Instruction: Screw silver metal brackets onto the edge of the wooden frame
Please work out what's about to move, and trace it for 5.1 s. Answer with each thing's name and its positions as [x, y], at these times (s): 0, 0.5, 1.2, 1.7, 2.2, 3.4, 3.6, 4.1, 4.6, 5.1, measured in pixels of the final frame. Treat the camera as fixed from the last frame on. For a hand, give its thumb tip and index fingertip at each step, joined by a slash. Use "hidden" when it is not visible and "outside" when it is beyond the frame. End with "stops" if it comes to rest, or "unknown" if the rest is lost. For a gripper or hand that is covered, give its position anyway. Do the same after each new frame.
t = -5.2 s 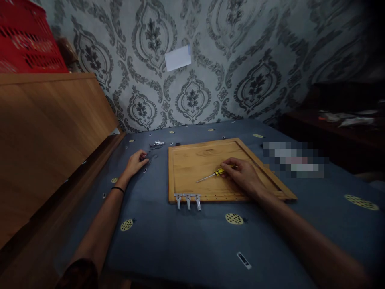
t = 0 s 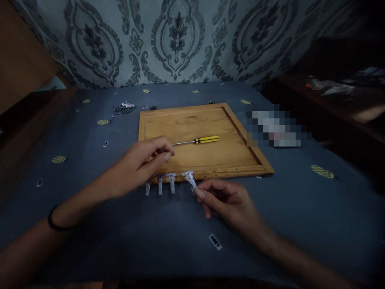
left hand: [174, 154]/[174, 161] [187, 208]/[187, 174] [185, 200]/[181, 174] [189, 195]/[186, 176] [187, 191]/[185, 178] stops
right hand: [191, 191]/[196, 198] [188, 190]/[192, 199] [185, 189]/[188, 201] [186, 189]/[188, 198] [186, 188]/[186, 198] [198, 188]/[189, 188] [198, 189]/[189, 189] [202, 186]/[191, 183] [199, 191]/[186, 179] [202, 191]/[184, 182]

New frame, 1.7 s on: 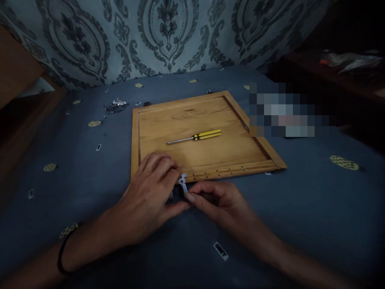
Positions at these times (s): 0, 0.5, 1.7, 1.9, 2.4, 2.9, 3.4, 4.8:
left hand: [188, 199]/[184, 178] [186, 195]/[183, 180] [184, 195]/[183, 179] [185, 196]/[184, 179] [185, 196]/[183, 178] [184, 197]/[183, 180] [184, 195]/[184, 181] [178, 202]/[177, 179]
right hand: [184, 194]/[186, 204] [184, 194]/[185, 204] [197, 192]/[188, 193] [198, 193]/[188, 194] [202, 190]/[189, 187] [199, 195]/[184, 182] [203, 194]/[183, 185] [204, 198]/[182, 192]

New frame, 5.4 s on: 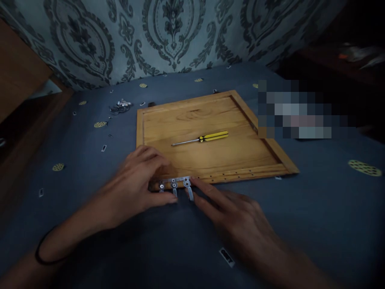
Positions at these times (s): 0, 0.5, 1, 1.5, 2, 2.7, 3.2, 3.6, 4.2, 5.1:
left hand: [173, 194]/[171, 171] [128, 134]/[126, 138] [120, 131]/[117, 142] [98, 119]/[96, 116] [111, 119]/[107, 114] [111, 123]/[107, 118] [103, 125]/[104, 128] [103, 126]/[104, 128] [102, 125]/[103, 128] [102, 122]/[105, 128]
right hand: [217, 206]/[187, 196] [221, 206]/[189, 196] [220, 206]/[188, 195] [222, 203]/[188, 196] [221, 198]/[186, 192] [218, 201]/[188, 196] [216, 203]/[183, 193] [215, 201]/[185, 194] [211, 204]/[184, 193] [208, 203]/[184, 193]

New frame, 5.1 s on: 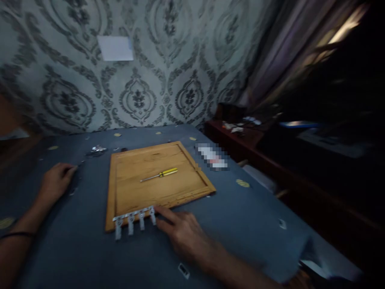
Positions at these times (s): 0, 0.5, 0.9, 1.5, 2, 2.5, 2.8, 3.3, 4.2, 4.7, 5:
small metal screw: hidden hidden hidden hidden hidden hidden hidden [127, 188] [152, 207] stops
left hand: [74, 165]/[75, 171] [82, 169]/[80, 163] [75, 178]/[73, 177] [74, 174]/[74, 168] [80, 179]/[79, 173] [80, 178]/[77, 175] [73, 176]/[72, 180] [125, 188]/[124, 192] [152, 204]/[147, 210] [152, 206]/[146, 210] [153, 208]/[144, 209]
right hand: [169, 228]/[150, 224] [174, 220]/[152, 222] [173, 224]/[153, 223] [175, 221]/[153, 224] [175, 221]/[153, 222] [174, 222]/[152, 223] [173, 223]/[151, 223] [171, 224]/[150, 222] stops

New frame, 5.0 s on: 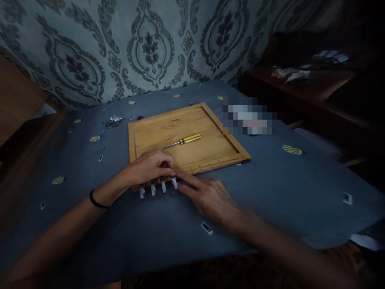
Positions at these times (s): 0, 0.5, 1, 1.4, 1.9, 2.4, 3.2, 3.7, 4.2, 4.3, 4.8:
yellow and black screwdriver: [182, 141] [182, 141] [182, 141] [182, 141] [182, 141] [182, 141] [181, 142] [191, 129] [198, 118] [196, 116] [189, 147]
left hand: [175, 174]/[166, 174] [175, 175]/[167, 169] [176, 189]/[169, 176] [176, 189]/[170, 179] [172, 187]/[170, 179] [173, 186]/[171, 180] [178, 191]/[170, 181] stops
right hand: [194, 190]/[177, 189] [194, 190]/[174, 187] [190, 189]/[175, 188] [189, 189]/[175, 187] [187, 195]/[175, 188] [188, 195]/[174, 188] [189, 142]/[183, 139] [194, 132]/[191, 128] [203, 101]/[207, 110] [209, 94]/[209, 110] [199, 135]/[196, 139]

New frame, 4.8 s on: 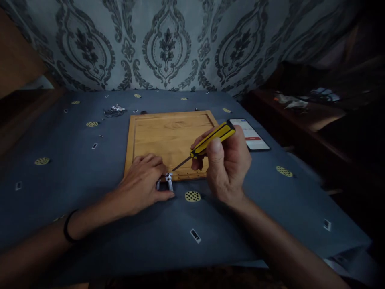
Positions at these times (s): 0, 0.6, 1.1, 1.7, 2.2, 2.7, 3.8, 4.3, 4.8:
yellow and black screwdriver: [200, 149] [187, 155] [184, 156] [185, 157] [182, 158] [179, 159] [164, 154] [183, 147] [176, 152]
right hand: [213, 138]/[206, 143] [191, 150]/[188, 150] [186, 153]/[184, 151] [185, 154]/[185, 151] [180, 157]/[179, 152] [173, 161]/[176, 158] [151, 159]/[163, 157] [170, 141]/[186, 148] [161, 152]/[178, 156]

